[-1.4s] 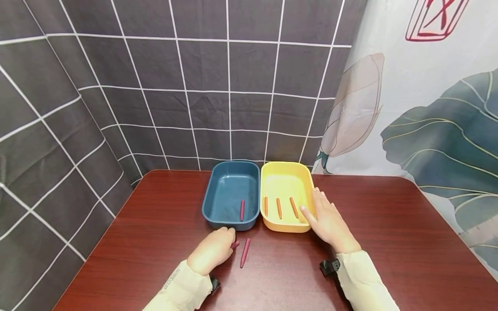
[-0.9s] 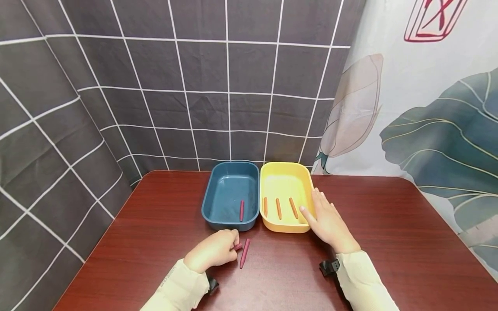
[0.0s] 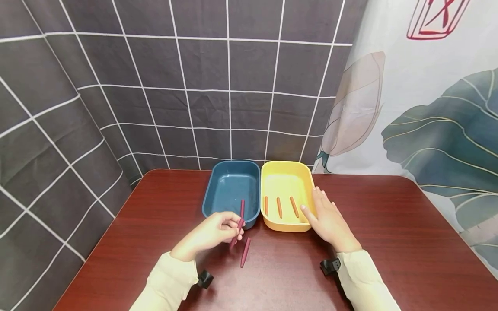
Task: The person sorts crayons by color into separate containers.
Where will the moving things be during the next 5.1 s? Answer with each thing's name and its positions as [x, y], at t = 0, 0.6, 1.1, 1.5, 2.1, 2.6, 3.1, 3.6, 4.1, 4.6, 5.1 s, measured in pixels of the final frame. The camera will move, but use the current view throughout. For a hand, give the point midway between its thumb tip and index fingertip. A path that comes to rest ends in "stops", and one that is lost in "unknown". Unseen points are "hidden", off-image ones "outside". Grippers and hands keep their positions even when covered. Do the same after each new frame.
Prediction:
dark red crayon: [237, 234] [230, 215] [231, 202] [232, 206] stops
left hand: [244, 232] [236, 211] [236, 197] [236, 204] [237, 208] [236, 206] [236, 203] [243, 215] [249, 237] [246, 251] [252, 252]

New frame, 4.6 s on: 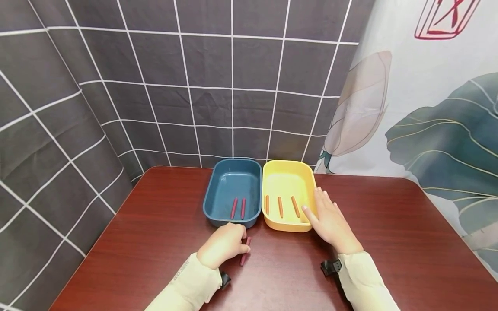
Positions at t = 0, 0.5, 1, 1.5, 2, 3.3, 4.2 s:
dark red crayon: [245, 251] [251, 245] [253, 246] [252, 240] [253, 240] [229, 209] hidden
left hand: [247, 251] [252, 252] [252, 250] [252, 245] [255, 245] [235, 204] [229, 201]

